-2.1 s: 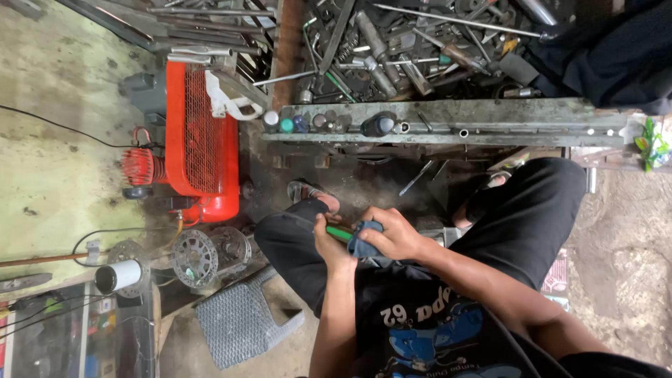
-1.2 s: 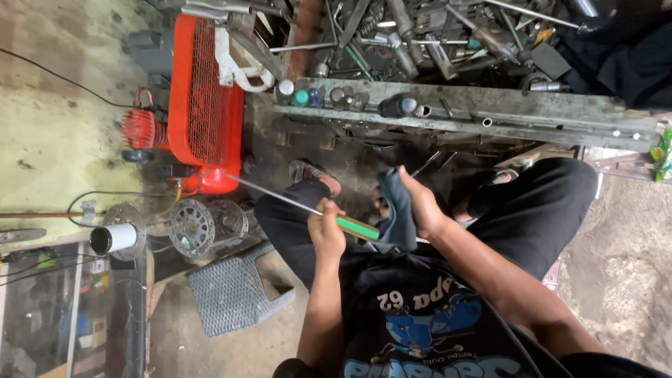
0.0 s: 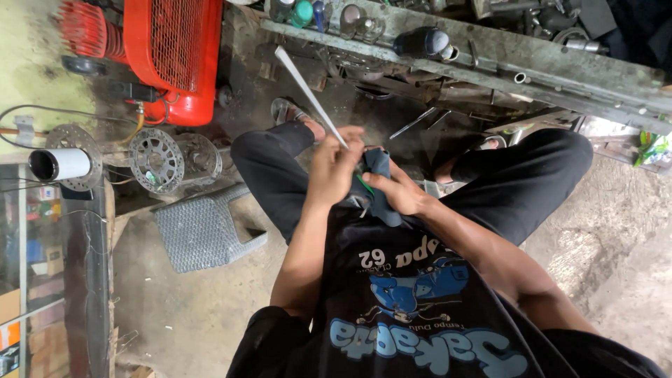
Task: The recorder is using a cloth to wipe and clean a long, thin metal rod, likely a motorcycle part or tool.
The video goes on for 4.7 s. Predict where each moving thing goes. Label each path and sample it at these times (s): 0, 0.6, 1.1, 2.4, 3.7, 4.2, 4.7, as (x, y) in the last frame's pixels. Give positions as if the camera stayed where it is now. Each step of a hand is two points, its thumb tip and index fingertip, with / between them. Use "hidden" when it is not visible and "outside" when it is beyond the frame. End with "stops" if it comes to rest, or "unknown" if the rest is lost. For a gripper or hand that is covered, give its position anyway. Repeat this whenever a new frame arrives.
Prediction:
green-handled screwdriver: (333, 129) (317, 135) (328, 136) (375, 135) (371, 139) (383, 135) (321, 136)
blue-grey cloth: (378, 187) (360, 193) (359, 183) (386, 178) (392, 179) (420, 198) (396, 191)
left hand: (357, 143)/(360, 133) (291, 119)/(318, 143) (300, 114)/(327, 140) (369, 134)/(386, 120) (376, 135)/(380, 132) (392, 144)/(401, 139) (318, 132)/(321, 124)
right hand: (366, 177)/(359, 158) (380, 152)/(346, 157) (360, 180)/(363, 176) (392, 170)/(395, 166) (398, 176)/(395, 164) (418, 157)/(404, 179) (393, 173)/(379, 170)

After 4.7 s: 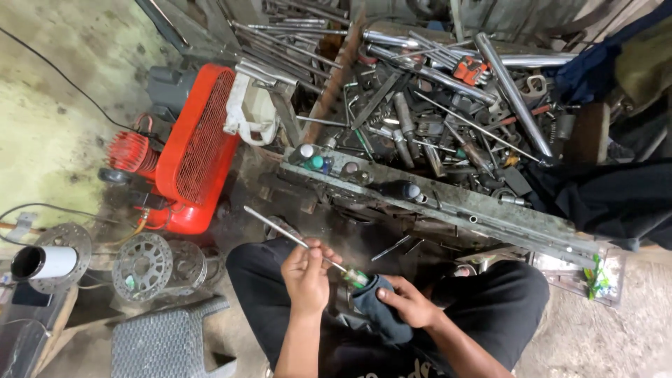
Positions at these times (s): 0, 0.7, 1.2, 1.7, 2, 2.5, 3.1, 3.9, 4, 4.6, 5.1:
green-handled screwdriver: (318, 254) (316, 248) (320, 250) (365, 244) (341, 244) (345, 251) (334, 253) (341, 254) (342, 249) (345, 247) (353, 254)
blue-grey cloth: (380, 310) (356, 298) (364, 288) (347, 272) (327, 277) (342, 292) (319, 284) (323, 285) (322, 279) (332, 275) (316, 280)
left hand: (317, 250)/(320, 244) (319, 248)/(340, 258) (302, 280)/(325, 275) (340, 306)/(321, 292) (327, 305)/(316, 304) (323, 303)/(319, 307) (312, 310)/(312, 305) (326, 314)/(322, 305) (319, 309)/(329, 311) (323, 301)/(334, 313) (329, 304)/(304, 290)
right hand: (378, 292)/(365, 289) (358, 311)/(356, 280) (392, 259)/(361, 254) (374, 246)/(350, 247) (342, 253)/(315, 251) (341, 304)/(330, 291) (356, 285)/(320, 275) (328, 291)/(320, 285) (328, 281)/(322, 277) (338, 279)/(332, 274) (311, 294)/(315, 266)

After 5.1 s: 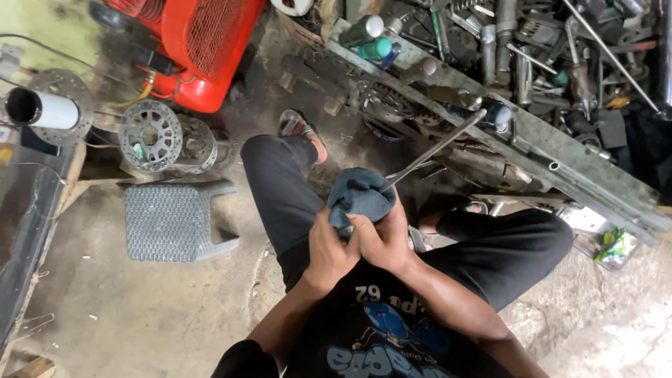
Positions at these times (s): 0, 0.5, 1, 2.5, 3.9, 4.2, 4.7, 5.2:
green-handled screwdriver: (401, 175) (422, 178) (382, 234) (447, 185) (398, 191) (378, 231) (288, 208) (340, 195)
blue-grey cloth: (359, 197) (386, 199) (433, 192) (405, 211) (373, 221) (386, 228) (549, 213) (388, 204)
left hand: (360, 222)/(336, 202) (363, 233)/(351, 206) (364, 278)/(365, 254) (390, 236)/(380, 205) (359, 241)/(366, 249) (331, 255)/(339, 290) (267, 231)/(280, 254) (313, 208)/(294, 201)
right hand: (350, 212)/(359, 181) (393, 213)/(394, 192) (450, 211)/(431, 176) (405, 224)/(399, 209) (377, 217)/(367, 208) (392, 229)/(366, 215) (565, 228)/(540, 213) (390, 224)/(382, 182)

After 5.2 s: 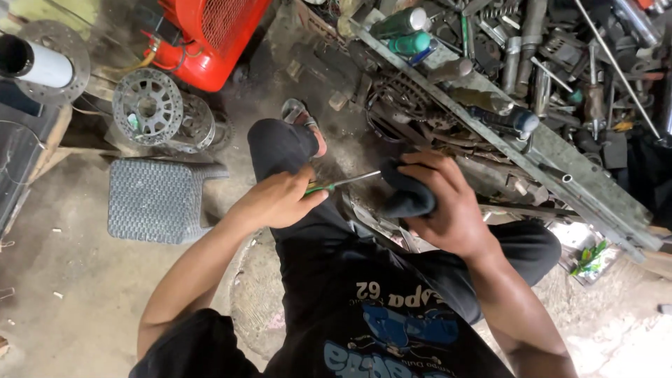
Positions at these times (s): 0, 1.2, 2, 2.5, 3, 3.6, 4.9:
green-handled screwdriver: (352, 181) (352, 161) (357, 152) (367, 148) (343, 141) (310, 114) (413, 200)
blue-grey cloth: (407, 192) (357, 179) (361, 171) (370, 170) (372, 212) (368, 223) (450, 183)
left hand: (323, 191)/(304, 183) (362, 147)/(341, 144) (362, 141)/(349, 135) (372, 136)/(361, 131) (324, 99)/(325, 96) (318, 127)/(325, 131) (396, 206)/(394, 192)
right hand: (406, 214)/(405, 169) (350, 192)/(361, 179) (352, 183)/(370, 168) (358, 178)/(373, 169) (363, 215)/(364, 200) (366, 230)/(364, 214) (459, 177)/(449, 171)

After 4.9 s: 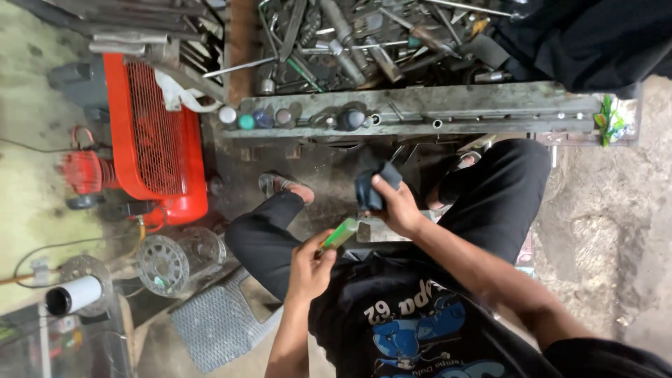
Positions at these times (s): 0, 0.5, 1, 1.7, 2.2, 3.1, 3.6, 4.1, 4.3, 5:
green-handled screwdriver: (349, 228) (352, 196) (425, 97) (449, 81) (468, 82) (460, 107) (462, 133) stops
blue-grey cloth: (375, 187) (365, 194) (369, 196) (368, 198) (368, 198) (367, 199) (362, 200) (356, 201) (359, 205) (350, 206)
left hand: (334, 246)/(331, 232) (354, 222)/(338, 179) (433, 110)/(419, 74) (454, 93)/(449, 57) (473, 94)/(468, 54) (472, 118)/(478, 76) (486, 148)/(488, 103) (358, 215)/(339, 200) (331, 204)/(345, 202) (344, 214)/(337, 207)
right hand: (376, 179)/(369, 178) (357, 201)/(362, 188) (360, 203)/(366, 189) (360, 205)/(367, 190) (360, 206)/(366, 192) (358, 207)/(361, 186) (357, 201)/(351, 179) (377, 181)/(349, 183) (376, 198)/(355, 182) (360, 207)/(358, 200)

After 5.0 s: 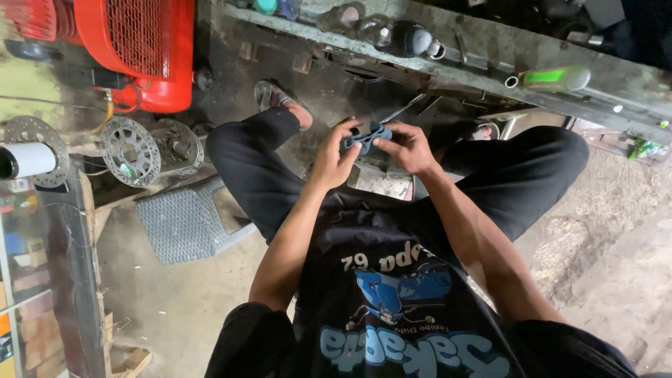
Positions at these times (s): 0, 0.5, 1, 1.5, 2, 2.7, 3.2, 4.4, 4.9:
blue-grey cloth: (366, 138) (376, 140) (380, 139) (383, 138) (381, 141) (394, 143) (398, 133) (369, 154) (368, 162)
long blue-handled screwdriver: outside outside outside outside outside outside (222, 205) (352, 143) (355, 150)
left hand: (358, 145)/(352, 136) (364, 152)/(359, 140) (454, 167)/(466, 128) outside outside (75, 67)/(39, 57) (219, 199)/(219, 187) (354, 150)/(352, 142) (350, 145)/(349, 133)
right hand: (376, 143)/(375, 133) (377, 152)/(388, 120) (378, 134)/(377, 118) (376, 142)/(380, 133) (373, 143)/(376, 134) (389, 137)/(387, 133) (399, 133)/(399, 124) (370, 158)/(366, 143) (370, 159)/(361, 152)

